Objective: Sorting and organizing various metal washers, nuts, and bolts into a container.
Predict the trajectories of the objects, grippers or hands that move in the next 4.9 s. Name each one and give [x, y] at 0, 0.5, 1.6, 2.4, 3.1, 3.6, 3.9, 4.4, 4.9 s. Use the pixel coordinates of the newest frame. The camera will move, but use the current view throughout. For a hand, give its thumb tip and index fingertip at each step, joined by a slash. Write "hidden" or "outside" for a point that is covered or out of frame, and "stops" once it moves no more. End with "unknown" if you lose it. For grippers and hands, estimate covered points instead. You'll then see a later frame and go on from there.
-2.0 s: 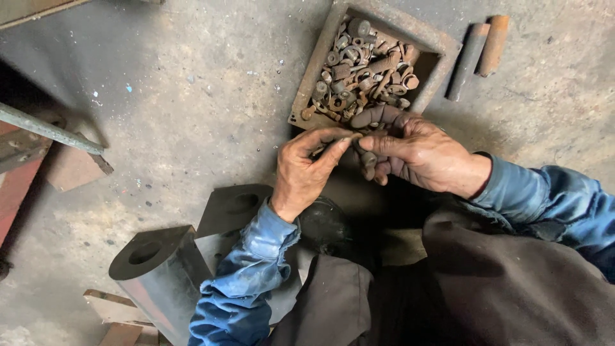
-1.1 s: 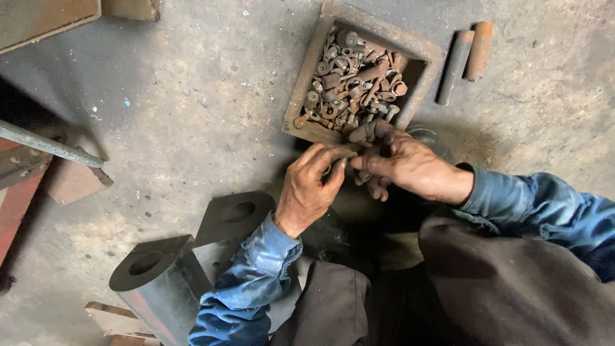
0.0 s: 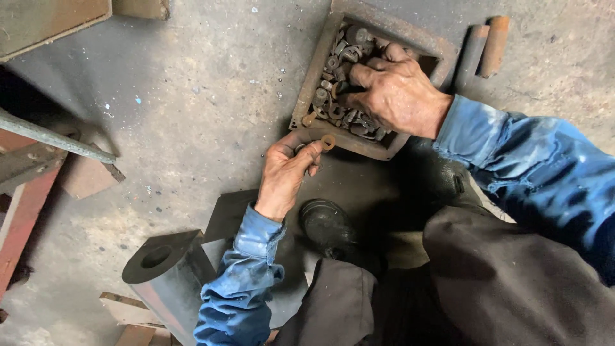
handful of metal washers: [326, 143] [326, 143] [323, 141] [275, 108] [324, 162] [311, 155] [298, 166] [309, 152] [306, 142]
large rusty threaded bolt: [387, 63] [387, 63] [392, 59] [386, 64] [366, 61] [342, 77] stops
left hand: [318, 145]/[324, 138] [320, 145]/[324, 137] [320, 140]/[328, 144] [276, 106]/[285, 107] [322, 147]/[324, 150] [312, 151]/[314, 157] [303, 162]/[308, 165] [305, 153]/[313, 151] [300, 141]/[309, 142]
right hand: [364, 108]/[346, 105] [365, 118]/[368, 114] [412, 58]/[432, 54] [416, 83]/[429, 77] [447, 54]/[450, 33] [382, 61]/[347, 34] [391, 59]/[357, 37] [388, 66]/[368, 46] [385, 150]/[386, 136]

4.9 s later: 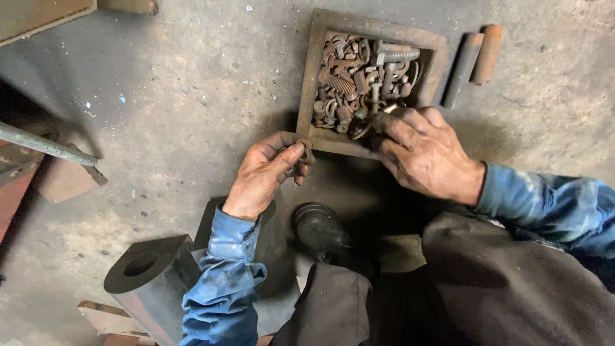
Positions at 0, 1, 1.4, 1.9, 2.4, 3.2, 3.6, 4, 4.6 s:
handful of metal washers: [303, 148] [308, 150] [307, 146] [305, 144] [302, 142] [308, 135] [329, 136] [349, 139] [333, 152]
left hand: [297, 147]/[305, 147] [304, 150]/[311, 152] [303, 146]/[310, 148] [300, 143]/[308, 143] [300, 142]/[307, 142] [304, 138]/[313, 133] [331, 139]/[335, 114] [359, 141]/[358, 136] [345, 150]/[344, 151]
right hand: [382, 156]/[383, 142] [356, 111]/[349, 82] [362, 158]/[360, 141] [365, 160]/[372, 142] [375, 186]/[379, 176] [390, 86]/[392, 99] [395, 115]/[393, 116] [393, 128]/[388, 129] [457, 166]/[447, 123]

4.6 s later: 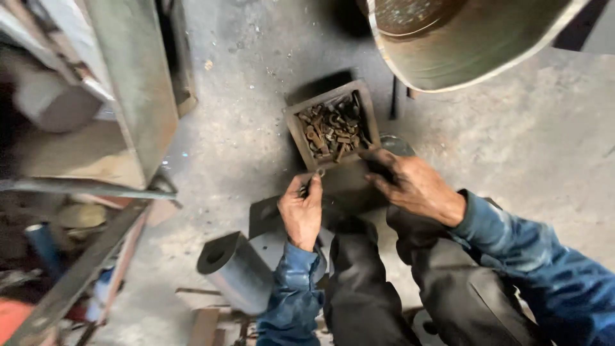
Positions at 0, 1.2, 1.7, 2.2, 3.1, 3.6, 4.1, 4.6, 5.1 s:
right hand: [371, 181]/[365, 159] outside unknown

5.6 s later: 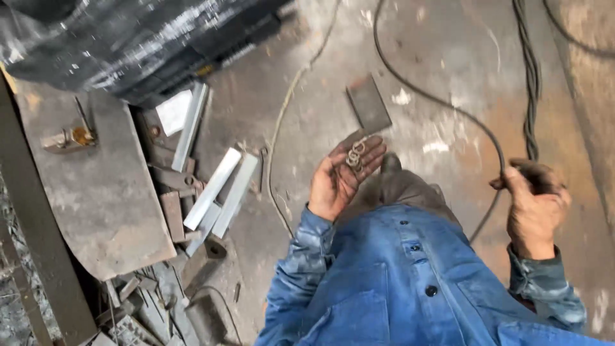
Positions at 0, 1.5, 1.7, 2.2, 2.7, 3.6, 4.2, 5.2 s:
handful of metal washers: [355, 156] outside outside outside outside outside outside outside
small dark metal fasteners: [502, 181] outside outside outside outside outside outside outside
left hand: [341, 154]/[362, 133] outside outside outside outside outside outside outside
right hand: [507, 171]/[509, 169] outside outside outside outside outside outside outside

